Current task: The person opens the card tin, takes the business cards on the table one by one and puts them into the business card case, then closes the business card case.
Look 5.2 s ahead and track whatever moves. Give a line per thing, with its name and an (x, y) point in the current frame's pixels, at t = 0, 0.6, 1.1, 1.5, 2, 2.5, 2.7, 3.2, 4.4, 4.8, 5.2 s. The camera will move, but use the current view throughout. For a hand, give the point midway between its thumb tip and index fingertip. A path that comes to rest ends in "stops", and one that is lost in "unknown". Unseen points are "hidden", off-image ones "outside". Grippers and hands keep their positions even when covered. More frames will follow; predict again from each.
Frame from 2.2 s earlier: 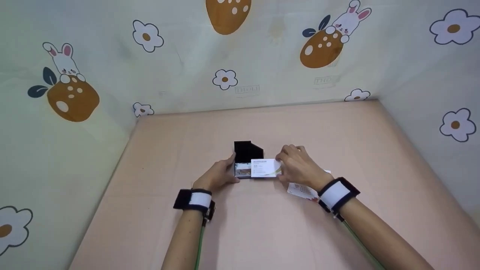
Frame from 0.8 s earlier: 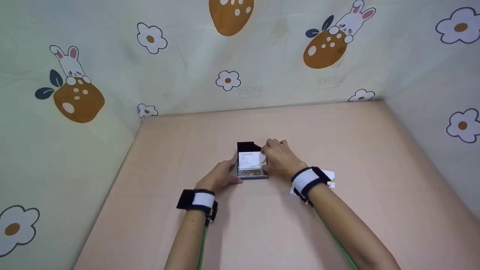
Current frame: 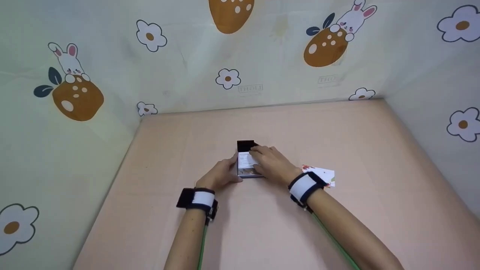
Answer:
right hand: (249, 161) (246, 173) (245, 177) (245, 179) (259, 183) (281, 185) (289, 186) (306, 191) (317, 192) stops

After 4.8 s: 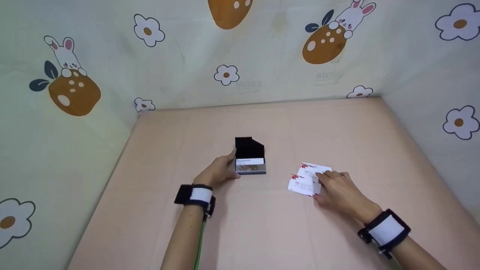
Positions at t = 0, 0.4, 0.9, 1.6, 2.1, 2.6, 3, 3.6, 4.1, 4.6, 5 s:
business card with red flowers: (304, 185) (299, 184) (292, 179) (285, 175) (279, 169) (270, 163) (262, 161) (253, 156) stops
right hand: (314, 188) (312, 188) (305, 182) (295, 176) (288, 170) (278, 164) (267, 160) (259, 155) (257, 157) stops

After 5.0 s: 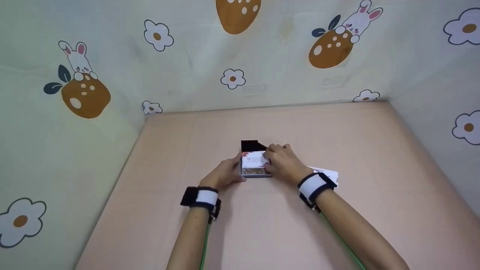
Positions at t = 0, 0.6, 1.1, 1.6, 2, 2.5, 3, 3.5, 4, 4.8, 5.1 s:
business card with red flowers: (328, 175) (328, 175) (328, 175) (328, 175) (328, 175) (328, 175) (328, 175) (321, 179) (323, 180) (324, 180) (319, 179)
right hand: (261, 163) (247, 171) (247, 175) (247, 179) (254, 179) (292, 180) (305, 180) (320, 182) (323, 184) (324, 183) (320, 181)

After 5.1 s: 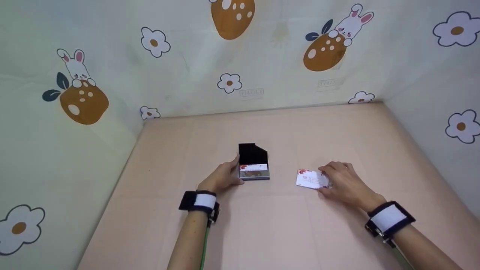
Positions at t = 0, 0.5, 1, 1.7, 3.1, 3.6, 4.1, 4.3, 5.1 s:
business card with red flowers: (313, 179) (303, 176) (295, 172) (279, 163) (254, 163) (253, 161) (252, 161) (250, 162) (250, 166)
right hand: (317, 182) (308, 179) (299, 174) (282, 165) (256, 163) (256, 161) (254, 163) (249, 166) (248, 177)

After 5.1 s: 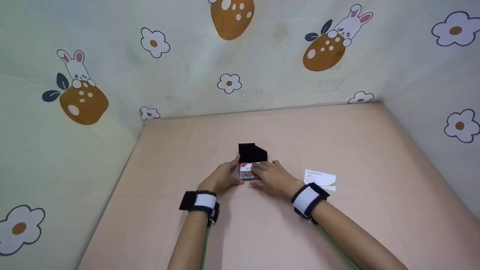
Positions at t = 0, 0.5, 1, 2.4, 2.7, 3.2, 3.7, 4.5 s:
right hand: (247, 177) (247, 180) (255, 182) (303, 181) (313, 181) (325, 181) stops

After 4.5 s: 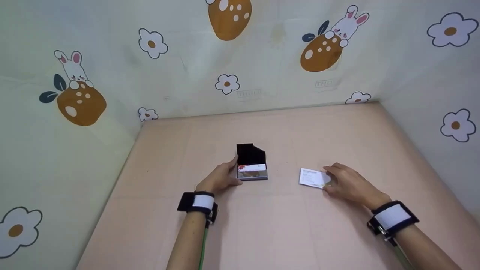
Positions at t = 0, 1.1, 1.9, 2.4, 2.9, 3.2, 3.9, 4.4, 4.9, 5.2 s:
white business card with yellow stripe: (315, 178) (282, 167) (266, 163) (255, 163) (252, 163) (251, 163) (248, 164) (248, 166) stops
right hand: (323, 181) (288, 167) (271, 164) (260, 162) (257, 162) (256, 165) (250, 166) (246, 176) stops

